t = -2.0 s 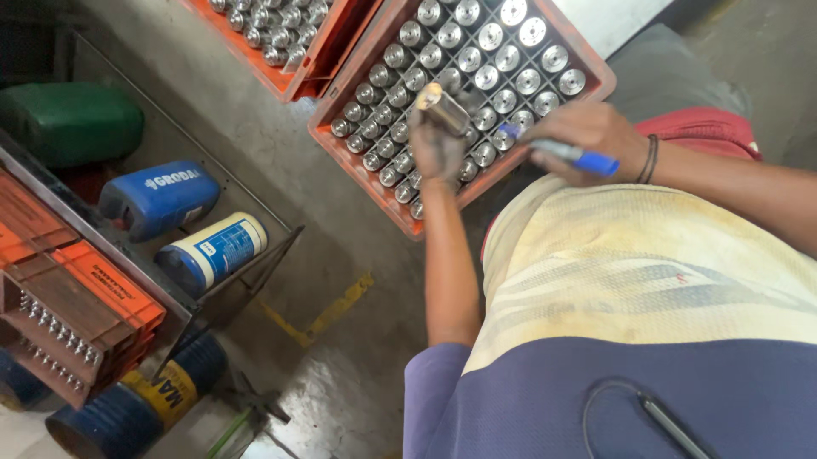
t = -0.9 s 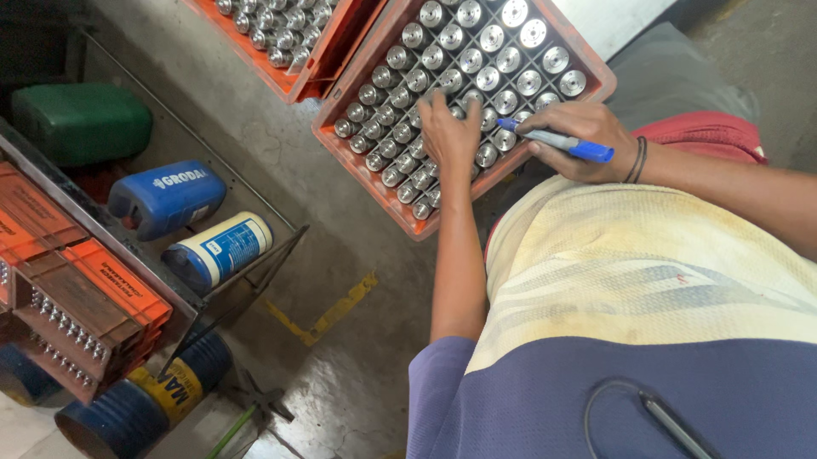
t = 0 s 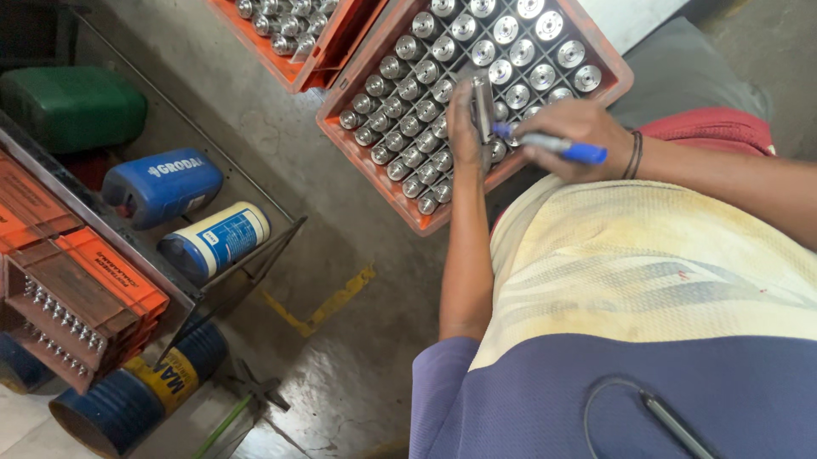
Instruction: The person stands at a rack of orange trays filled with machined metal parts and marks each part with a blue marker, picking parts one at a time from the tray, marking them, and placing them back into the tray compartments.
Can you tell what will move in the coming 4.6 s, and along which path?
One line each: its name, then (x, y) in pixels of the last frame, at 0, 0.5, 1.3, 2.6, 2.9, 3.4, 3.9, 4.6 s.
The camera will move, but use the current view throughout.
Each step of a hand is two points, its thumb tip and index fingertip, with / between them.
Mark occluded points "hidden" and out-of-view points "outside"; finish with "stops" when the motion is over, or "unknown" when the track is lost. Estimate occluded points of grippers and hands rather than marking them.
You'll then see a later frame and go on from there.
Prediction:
blue marker: (551, 144) (560, 133) (550, 142) (568, 121) (538, 153) (543, 148) (547, 129) (522, 159)
cylindrical metal part: (481, 108) (462, 88) hidden hidden hidden hidden hidden hidden
cylindrical metal part: (424, 24) (424, 24) (424, 24) (409, 56) (451, 96) (474, 115) (430, 40) (430, 40)
cylindrical metal part: (407, 47) (407, 47) (407, 47) (407, 47) (407, 47) (407, 47) (406, 63) (436, 115)
left hand: (463, 84)/(476, 68) (476, 93)/(451, 75) (458, 77)/(486, 67) (419, 57)/(395, 51) (431, 71)/(457, 61) (468, 90)/(471, 82) (432, 66)/(398, 60) (424, 88)/(439, 75)
right hand: (530, 151)/(522, 138) (532, 139)/(524, 123) (524, 142)/(518, 128) (540, 125)/(533, 108) (514, 158)/(505, 142) (519, 152)/(511, 137) (522, 137)/(513, 120) (502, 165)/(489, 154)

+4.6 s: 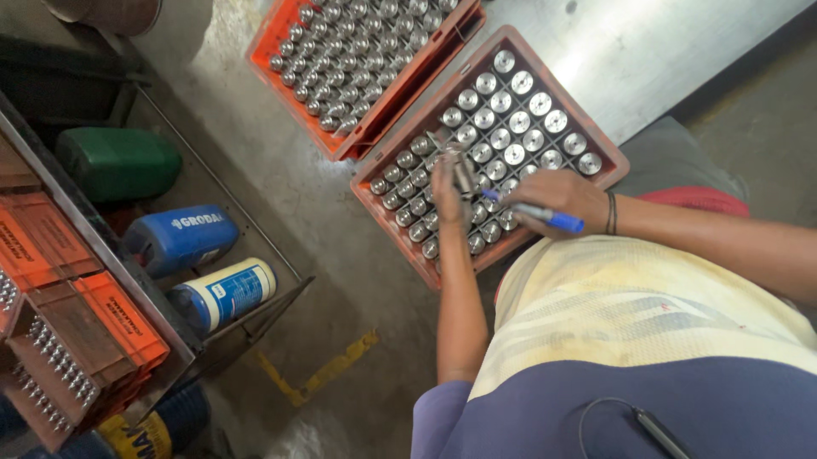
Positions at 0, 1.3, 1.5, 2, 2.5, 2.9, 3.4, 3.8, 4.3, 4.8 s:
blue marker: (536, 212) (551, 187) (553, 188) (529, 210) (540, 208) (538, 205) (544, 196) (530, 206) (532, 217) (541, 201)
cylindrical metal part: (460, 172) (451, 129) stops
cylindrical metal part: (420, 145) (412, 148) (417, 143) (460, 173) (478, 188) (420, 159) (444, 142) stops
cylindrical metal part: hidden hidden hidden hidden (439, 163) (428, 168) (414, 175) (473, 179) (476, 187) (435, 155)
left hand: (446, 153)/(459, 143) (433, 149)/(414, 145) (435, 148)/(409, 145) (435, 158)/(448, 147) (468, 171)/(470, 164) (422, 162)/(402, 149) (423, 172)/(402, 167) (448, 164)/(465, 155) (461, 172)/(471, 163) (453, 162)/(420, 144)
right hand: (518, 218)/(506, 206) (531, 193)/(522, 179) (531, 196)/(521, 182) (513, 217)/(502, 205) (519, 217)/(509, 204) (519, 213)/(509, 199) (523, 206)/(514, 190) (512, 214)/(504, 199) (516, 228)/(505, 214) (521, 210)/(513, 195)

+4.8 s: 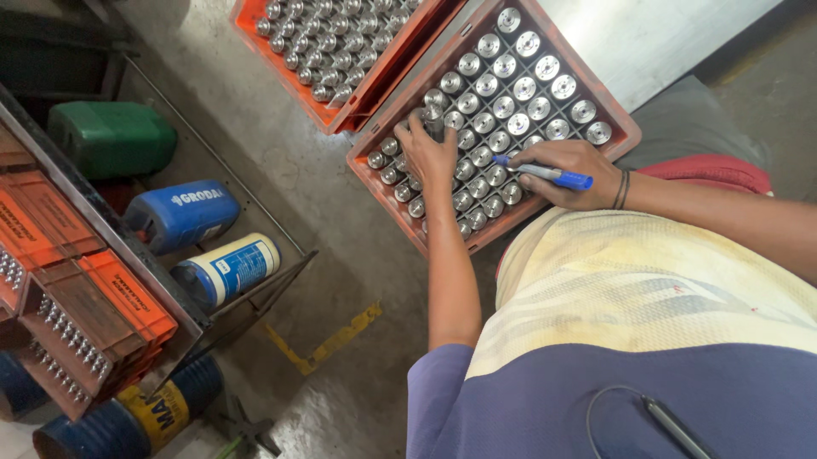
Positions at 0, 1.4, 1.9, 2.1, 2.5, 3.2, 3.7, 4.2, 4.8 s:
blue marker: (545, 172) (539, 185) (545, 167) (548, 163) (545, 184) (541, 184) (546, 170) (534, 187) (537, 201)
cylindrical metal part: hidden (479, 148) (446, 127) hidden hidden hidden hidden hidden hidden
cylindrical metal part: hidden hidden hidden (455, 141) (443, 147) (478, 155) (450, 152) hidden hidden
left hand: (453, 131)/(417, 111) (468, 127)/(468, 114) (456, 131)/(437, 119) (472, 138)/(449, 135) (426, 140)/(439, 123) (467, 138)/(478, 133) (468, 156)/(439, 152) (443, 150)/(473, 137) (459, 153)/(471, 146)
right hand: (524, 181)/(515, 166) (521, 195)/(510, 181) (522, 177)/(513, 161) (525, 173)/(516, 157) (524, 190)/(516, 176) (521, 190)/(511, 177) (525, 180)/(515, 165) (518, 193)/(505, 184) (519, 210)/(507, 200)

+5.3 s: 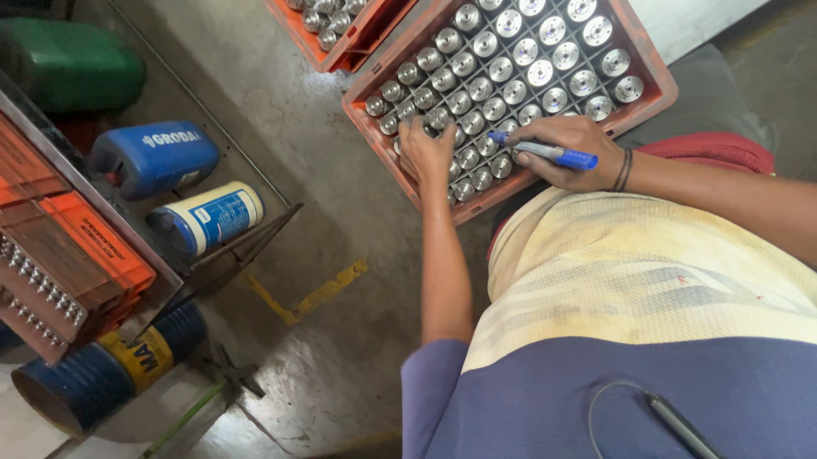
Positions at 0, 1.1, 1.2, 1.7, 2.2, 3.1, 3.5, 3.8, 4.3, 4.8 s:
blue marker: (545, 150) (533, 170) (536, 155) (543, 152) (532, 167) (558, 147) (569, 145) (531, 147) (539, 159) (548, 143)
cylindrical metal part: hidden (467, 132) (440, 123) hidden hidden hidden hidden hidden hidden hidden
cylindrical metal part: hidden hidden hidden (422, 106) (463, 127) (431, 102) hidden hidden hidden hidden
cylindrical metal part: (408, 74) (408, 74) (408, 74) (408, 74) (408, 74) (408, 74) (424, 103) (471, 123) (479, 132) (448, 82)
left hand: (455, 124)/(424, 119) (447, 114)/(455, 99) (449, 114)/(433, 111) (438, 110)/(409, 99) (439, 108)/(461, 96) (445, 95)/(421, 83) (423, 94)/(397, 77) (438, 96)/(465, 81) (458, 109)/(470, 93) (448, 102)/(434, 95)
right hand: (521, 158)/(512, 143) (515, 181)/(503, 167) (515, 165)/(504, 150) (522, 161)/(513, 145) (513, 171)/(503, 160) (532, 156)/(526, 133) (542, 150)/(536, 134) (510, 156)/(502, 138) (519, 167)/(510, 153) (525, 152)/(519, 133)

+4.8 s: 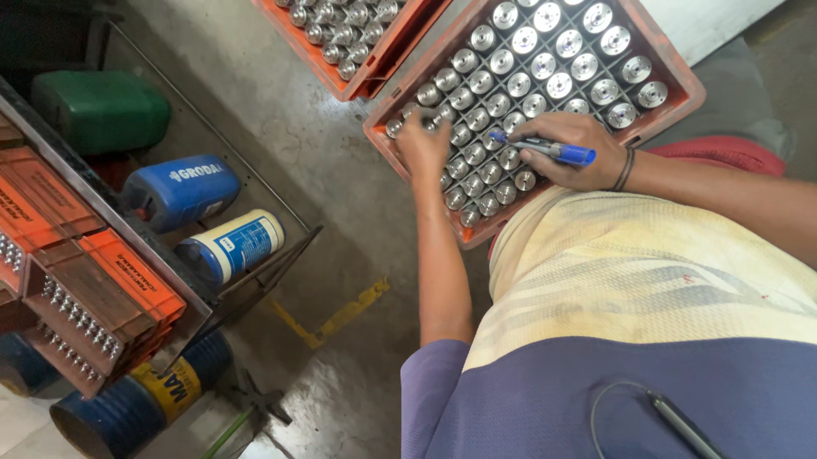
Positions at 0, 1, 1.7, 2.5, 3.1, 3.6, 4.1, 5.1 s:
blue marker: (545, 147) (557, 133) (560, 135) (524, 165) (527, 150) (511, 165) (528, 149) (548, 130)
cylindrical metal part: (401, 114) (401, 114) (394, 140) (460, 146) (417, 106) stops
cylindrical metal part: hidden hidden hidden hidden (426, 129) (449, 141) (467, 135) (433, 112)
left hand: (448, 117)/(434, 111) (457, 135)/(434, 121) (403, 129)/(384, 131) (448, 130)/(452, 119) (437, 137)/(416, 129) (427, 121)/(440, 108) (458, 120)/(447, 109) (425, 147)/(409, 150)
right hand: (523, 156)/(515, 139) (537, 141)/(528, 126) (536, 142)/(528, 127) (505, 176)/(495, 161) (508, 161)/(500, 146) (498, 178)/(486, 161) (512, 159)/(499, 145) (524, 140)/(514, 125)

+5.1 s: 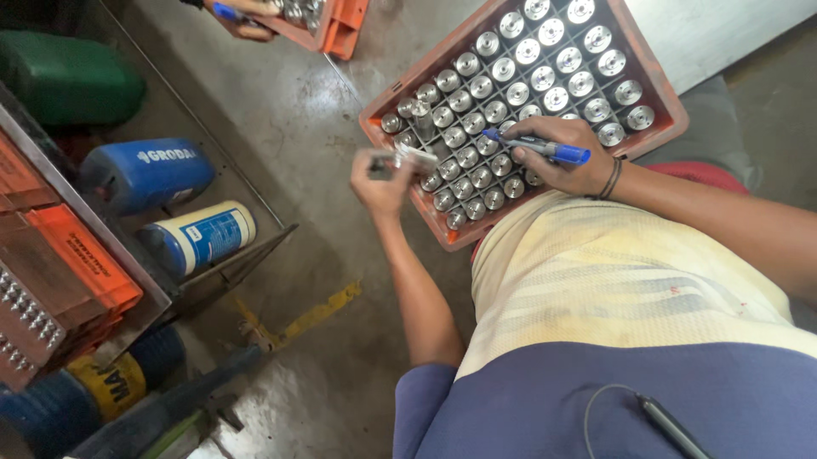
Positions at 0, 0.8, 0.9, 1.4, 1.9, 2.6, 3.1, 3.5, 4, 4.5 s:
blue marker: (539, 145) (514, 173) (510, 187) (519, 161) (503, 197) (511, 180) (521, 161) (528, 154) (539, 145) (539, 149)
cylindrical metal part: (403, 161) (448, 156) (449, 161) (415, 165) hidden hidden hidden hidden hidden hidden
left hand: (412, 152)/(395, 154) (439, 138)/(445, 130) (433, 141)/(440, 130) (434, 178)/(403, 159) (410, 149)/(418, 134) (425, 150)/(425, 143) (405, 131)/(369, 89) (364, 46)/outside (423, 105)/(409, 77) (419, 150)/(396, 136)
right hand: (515, 153)/(506, 137) (497, 184)/(486, 168) (496, 198)/(484, 185) (501, 172)/(492, 154) (491, 205)/(480, 193) (495, 188)/(484, 175) (502, 170)/(494, 156) (509, 161)/(499, 147) (518, 153)/(509, 138) (517, 156)/(510, 142)

